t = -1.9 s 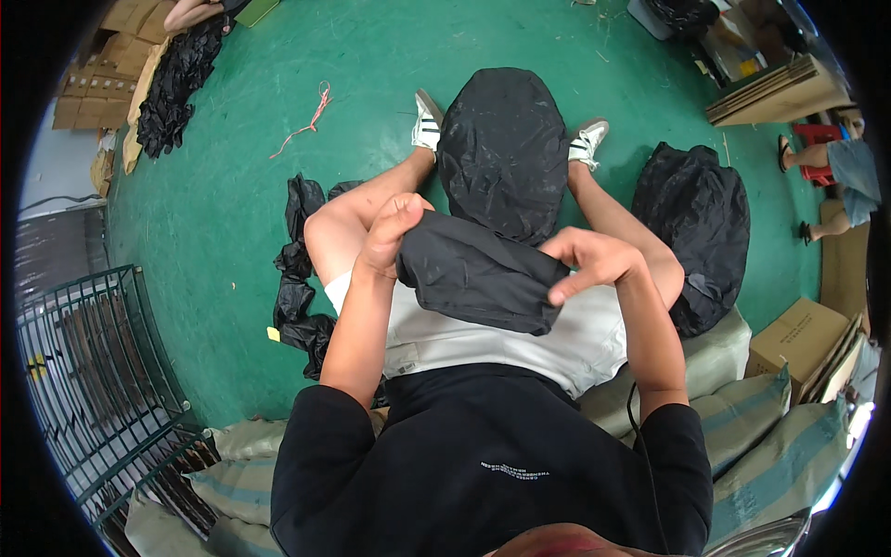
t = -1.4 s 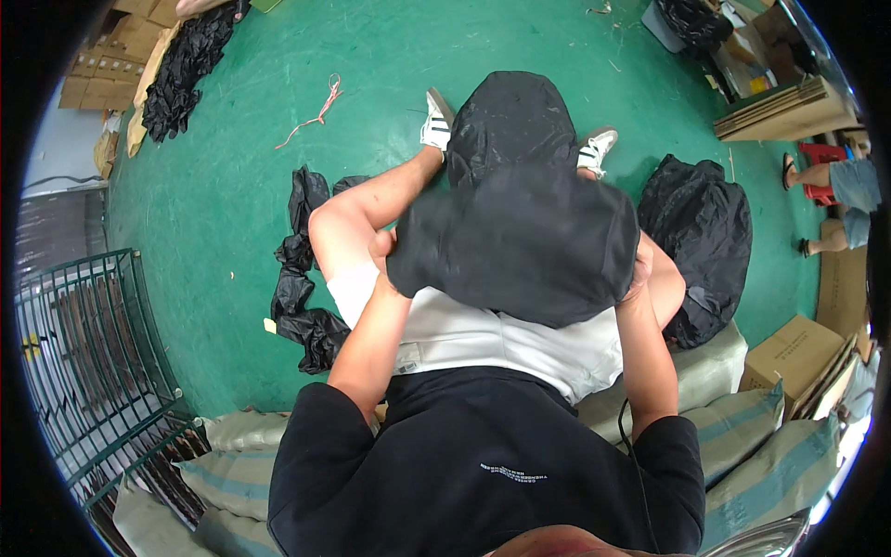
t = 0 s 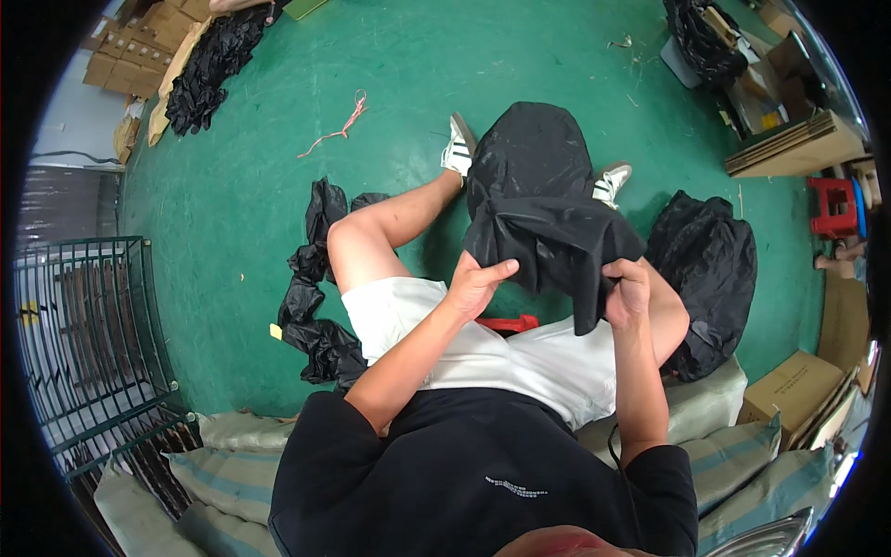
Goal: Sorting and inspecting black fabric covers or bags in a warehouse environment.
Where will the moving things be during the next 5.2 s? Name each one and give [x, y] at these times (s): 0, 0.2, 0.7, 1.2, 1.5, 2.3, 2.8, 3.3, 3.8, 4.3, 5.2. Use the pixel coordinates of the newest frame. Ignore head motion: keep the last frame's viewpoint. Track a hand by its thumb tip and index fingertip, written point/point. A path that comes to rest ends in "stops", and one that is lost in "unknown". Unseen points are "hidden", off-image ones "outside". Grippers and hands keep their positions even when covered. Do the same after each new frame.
black fabric cover: [551, 244] [559, 212] [550, 74] [532, 172] [530, 191] [532, 195] [525, 201] stops
black fabric cover: hidden hidden hidden hidden hidden hidden hidden hidden [406, 317] [413, 311] [425, 344]
left hand: [516, 263]/[511, 226] [493, 160]/[513, 157] [506, 46]/[504, 45] [487, 183]/[482, 198] [485, 211]/[473, 226] [492, 237]/[483, 247] [491, 251]/[481, 260] [363, 265]/[362, 268] [394, 392]/[394, 405] [421, 295]/[419, 288] [393, 293]/[388, 289]
right hand: [607, 271]/[599, 225] [634, 186]/[624, 169] [611, 82]/[610, 80] [574, 203]/[578, 210] [566, 237]/[566, 245] [592, 253]/[595, 261] [636, 297]/[667, 280] [706, 307]/[719, 287] [702, 301]/[711, 278] [664, 282]/[680, 263] [673, 252]/[686, 242]

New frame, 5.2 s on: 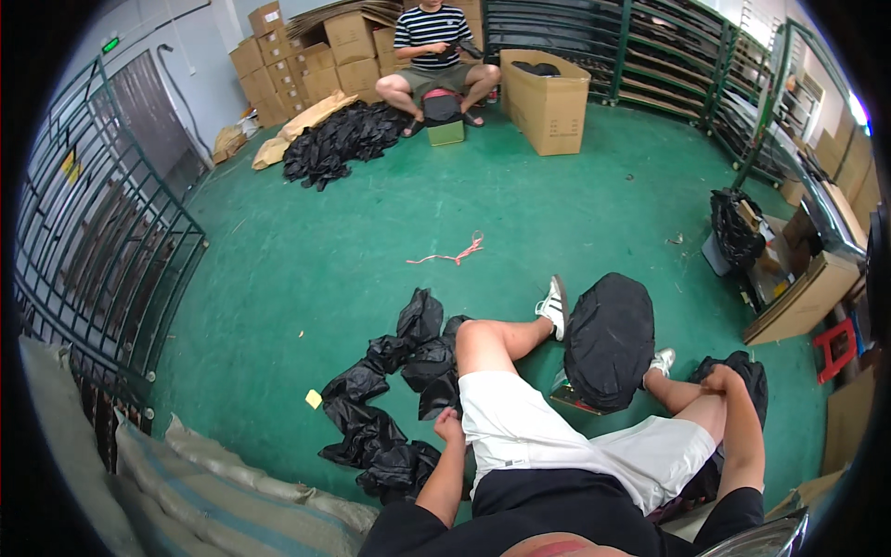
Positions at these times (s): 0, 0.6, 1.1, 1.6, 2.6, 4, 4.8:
black fabric cover: [466, 466] [420, 308] [675, 247] [643, 247] [675, 242] [648, 283] [650, 263]
left hand: [452, 412]/[449, 407] [447, 283]/[440, 284] [661, 300]/[659, 295] [636, 232]/[631, 237] [636, 236]/[622, 271] [644, 245]/[655, 259] [625, 241]/[624, 224]
right hand: [701, 385]/[710, 379] [636, 350]/[629, 344] [680, 252]/[666, 247] [653, 267]/[650, 258] [697, 247]/[679, 232] [670, 274]/[662, 256] [691, 260]/[685, 262]

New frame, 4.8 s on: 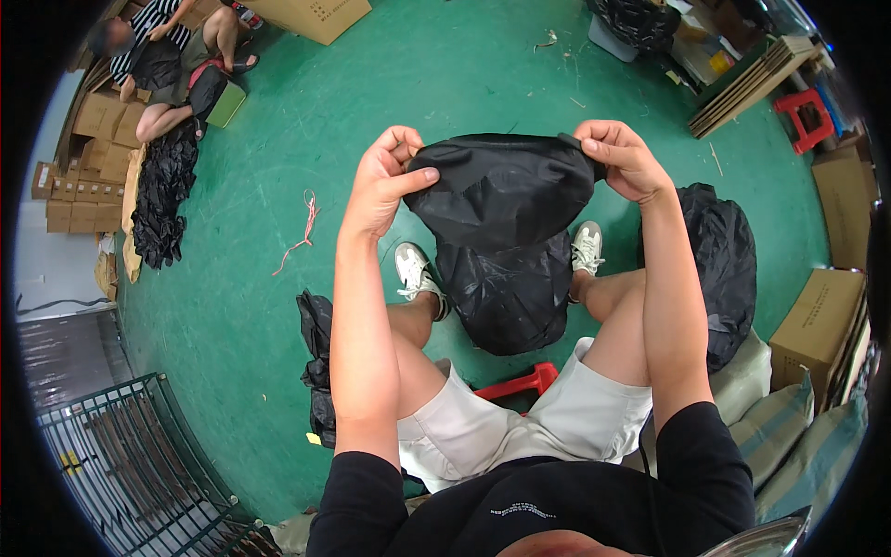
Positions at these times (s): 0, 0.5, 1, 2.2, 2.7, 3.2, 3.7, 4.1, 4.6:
black fabric cover: [501, 188] [525, 215] [492, 204] [517, 131] [513, 144] [503, 120] [485, 173] [496, 223] [491, 241]
left hand: [435, 177]/[421, 144] [483, 201]/[495, 199] [370, 158]/[399, 133] [392, 131]/[455, 105] [445, 124]/[464, 121] [417, 95]/[434, 93] [437, 168]/[442, 170] [480, 248]/[487, 254] [480, 285]/[479, 292]
right hand: [584, 146]/[573, 149] [553, 146]/[549, 164] [653, 185]/[589, 127] [599, 98]/[575, 94] [603, 103]/[589, 99] [582, 80]/[577, 79] [544, 143]/[541, 145] [545, 212]/[551, 216] [540, 270]/[549, 274]

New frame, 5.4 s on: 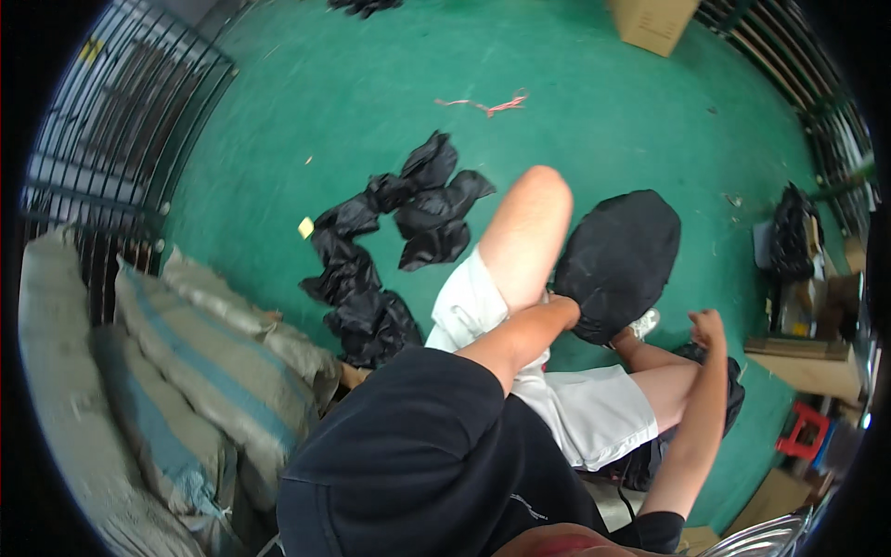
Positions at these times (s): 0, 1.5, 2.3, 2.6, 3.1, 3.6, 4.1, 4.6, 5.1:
black fabric cover: [434, 245] [464, 248] [663, 256] [626, 285] [626, 284] [634, 282] [620, 264] [648, 285] [664, 265]
left hand: [558, 331]/[554, 334] [447, 247]/[447, 245] [663, 321]/[669, 315] [659, 444]/[670, 436] unknown
right hand: [684, 315]/[689, 325] [686, 361]/[680, 368] [680, 293]/[647, 289] [653, 280]/[646, 283] [655, 274]/[648, 272] [657, 273]/[649, 274] [640, 256]/[629, 256] [649, 277]/[648, 266] [663, 292]/[679, 270]

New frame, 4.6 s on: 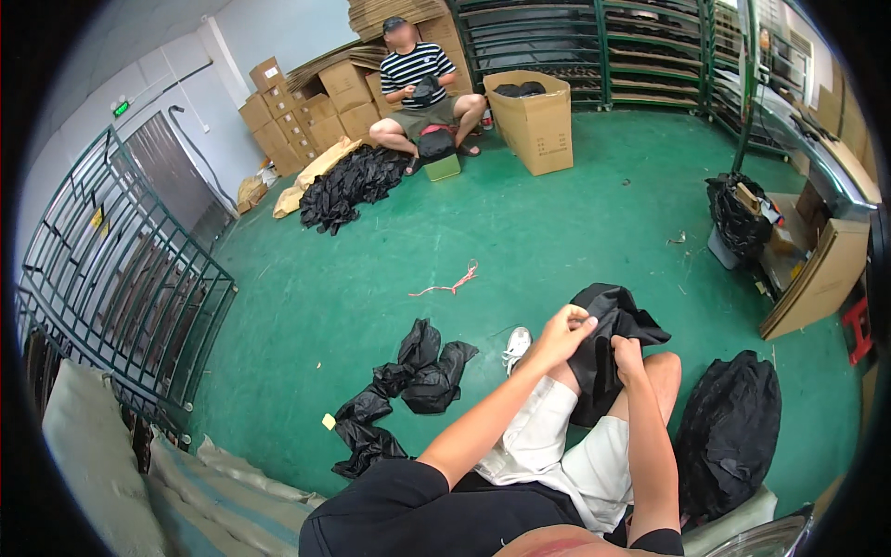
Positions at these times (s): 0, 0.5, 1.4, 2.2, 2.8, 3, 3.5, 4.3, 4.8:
black fabric cover: [610, 348] [611, 325] [620, 348] [578, 353] [576, 382] [578, 381] [589, 379] [606, 348] [608, 343]
left hand: [592, 318]/[586, 317] [605, 327]/[600, 323] [582, 334]/[575, 333] [575, 330]/[582, 329] [553, 337]/[581, 339] [551, 336]/[582, 339] [551, 334]/[573, 335] [547, 324]/[568, 320] [541, 320]/[567, 313]
right hand: [611, 342]/[607, 335] [620, 344]/[619, 319] [662, 334]/[658, 325] [599, 345]/[599, 342] [619, 340]/[594, 345] [617, 359]/[597, 361] [640, 371]/[613, 348] [705, 359]/[675, 305] [688, 325]/[665, 314]

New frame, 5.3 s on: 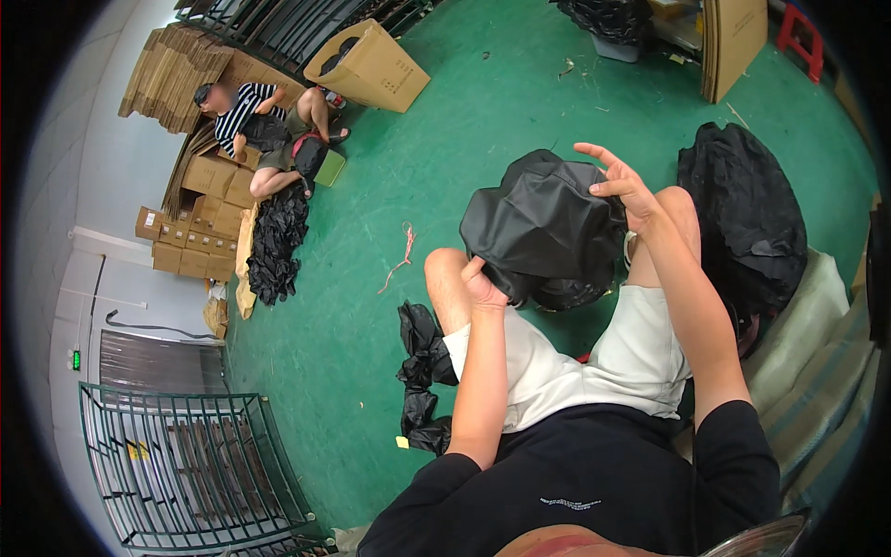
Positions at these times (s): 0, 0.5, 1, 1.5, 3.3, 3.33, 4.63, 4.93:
black fabric cover: [543, 230] [545, 228] [554, 246] [562, 250] [562, 271] [562, 271] [546, 266] [541, 264]
left hand: [482, 253]/[495, 227] [486, 250]/[501, 228] [513, 236]/[506, 227] [539, 248]/[535, 229] [532, 250]/[529, 229] [532, 250]/[530, 231] [511, 251]/[524, 242] [506, 245]/[520, 250]
right hand: [596, 192]/[577, 151] [592, 191]/[576, 155] [590, 212]/[558, 187] [564, 284]/[554, 288] [566, 227]/[561, 220] [566, 229]/[561, 222] [580, 230]/[573, 218] [570, 228]/[556, 223]

